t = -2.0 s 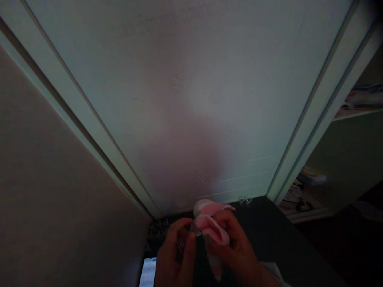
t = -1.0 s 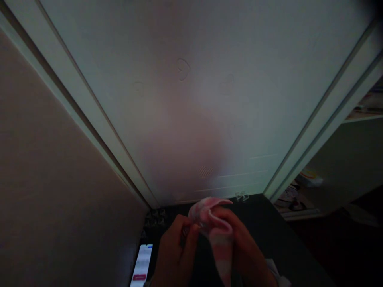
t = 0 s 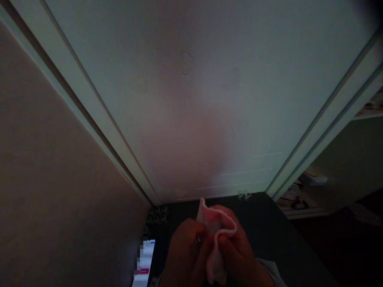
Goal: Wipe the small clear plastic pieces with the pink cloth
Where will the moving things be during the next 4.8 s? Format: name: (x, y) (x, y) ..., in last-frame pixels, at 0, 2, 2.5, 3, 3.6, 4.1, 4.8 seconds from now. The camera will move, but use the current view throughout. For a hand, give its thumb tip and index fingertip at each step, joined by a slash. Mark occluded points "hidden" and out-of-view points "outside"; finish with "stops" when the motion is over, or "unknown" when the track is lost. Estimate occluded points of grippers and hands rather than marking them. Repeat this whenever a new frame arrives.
pink and white striped cloth: (215, 231) hidden (215, 234) (197, 242) (196, 262) hidden hidden
small clear stemmed cup: (203, 238) (224, 230) (222, 226) (203, 239) (205, 252) (213, 258) (211, 260)
left hand: (209, 235)/(210, 245) (220, 256)/(223, 244) (200, 240)/(205, 233) (208, 257)/(197, 224) (216, 261)/(207, 238) (227, 265)/(217, 246) (224, 266)/(216, 251)

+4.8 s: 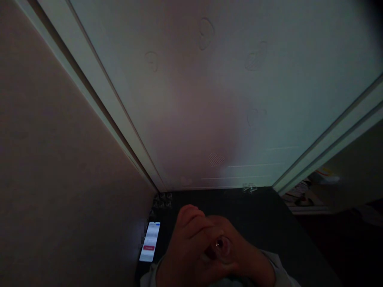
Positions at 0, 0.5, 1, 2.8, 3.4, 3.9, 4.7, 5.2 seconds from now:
pink and white striped cloth: hidden hidden hidden (217, 237) (221, 237) (225, 233) (217, 237) (220, 231)
small clear stemmed cup: (220, 246) (219, 253) (216, 243) (200, 213) (210, 237) (212, 230) (195, 213) (192, 213)
left hand: (234, 253)/(227, 238) (236, 281)/(225, 253) (233, 252)/(221, 235) (203, 219)/(200, 207) (222, 249)/(221, 229) (217, 248)/(220, 229) (195, 216)/(194, 202) (188, 203)/(189, 203)
right hand: (198, 252)/(203, 258) (196, 268)/(203, 270) (196, 245)/(201, 244) (225, 210)/(206, 214) (217, 220)/(209, 212) (219, 220)/(217, 214) (220, 217)/(211, 218) (231, 207)/(221, 216)

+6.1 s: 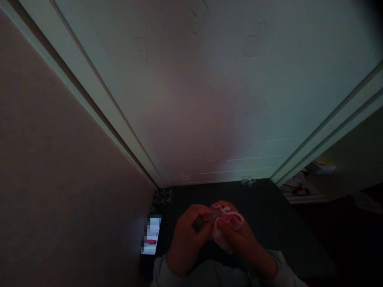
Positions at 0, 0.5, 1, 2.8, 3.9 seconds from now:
pink and white striped cloth: (226, 223) (231, 222) (232, 221) hidden (230, 216)
small clear stemmed cup: (208, 218) (214, 218) (214, 219) (215, 213) (220, 223)
left hand: (213, 223)/(215, 216) (214, 228)/(210, 213) (215, 226)/(211, 214) (214, 223)/(211, 215) (224, 231)/(221, 222)
right hand: (217, 220)/(213, 207) (226, 212)/(223, 208) (225, 215)/(223, 210) unknown

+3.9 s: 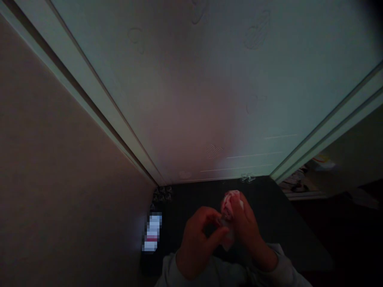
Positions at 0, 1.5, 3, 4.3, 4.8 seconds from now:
pink and white striped cloth: (230, 214) (233, 228) (221, 220) (216, 222) (217, 223)
small clear stemmed cup: (220, 222) (213, 215) (207, 217) stops
left hand: (224, 229)/(221, 221) (213, 224)/(211, 213) (202, 215)/(207, 208) (198, 213)/(200, 207) (199, 216)/(200, 208)
right hand: (232, 194)/(225, 200) (223, 212)/(220, 208) (223, 220)/(218, 218) (220, 219)/(207, 216) (220, 217)/(208, 216)

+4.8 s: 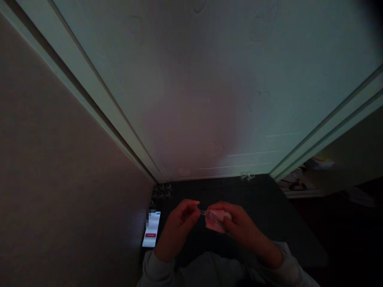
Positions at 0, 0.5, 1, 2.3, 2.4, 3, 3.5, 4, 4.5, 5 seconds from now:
pink and white striped cloth: (217, 220) (218, 220) (221, 223) (214, 222) (214, 222) (223, 231) (218, 223) (221, 226) (222, 218) (209, 216)
left hand: (199, 213)/(200, 205) (200, 215)/(201, 207) (201, 218)/(201, 210) (197, 213)/(199, 209) (197, 213)/(199, 208) (202, 225)/(204, 215) (198, 215)/(199, 206) (199, 221)/(199, 213) (197, 216)/(191, 212) (200, 210)/(199, 211)
right hand: (219, 214)/(207, 213) (216, 213)/(208, 213) (214, 216)/(210, 214) (214, 217)/(205, 216) (212, 217)/(205, 216) (215, 224)/(210, 218) (224, 227)/(207, 218) (217, 219)/(212, 219) (225, 199)/(213, 202) (222, 203)/(202, 193)

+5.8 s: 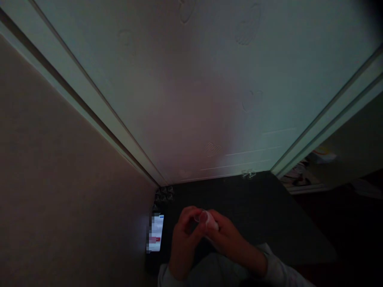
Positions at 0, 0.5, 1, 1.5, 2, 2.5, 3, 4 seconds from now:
pink and white striped cloth: (209, 222) (202, 224) (207, 226) (211, 240) (211, 242) (211, 244) (216, 242) (206, 242)
small clear stemmed cup: (202, 218) (194, 214) (202, 224) (202, 230) stops
left hand: (205, 222)/(204, 215) (192, 216)/(190, 211) (205, 226)/(201, 218) (204, 237)/(206, 227) (193, 226)/(200, 220) (192, 213)/(199, 217) (198, 219)/(198, 218) (199, 215)/(199, 216)
right hand: (200, 227)/(198, 225) (196, 231)/(198, 230) (200, 231)/(197, 235) (204, 254)/(211, 261) (206, 265)/(212, 263) (201, 244)/(205, 251) (203, 243)/(209, 248) (201, 241)/(201, 251)

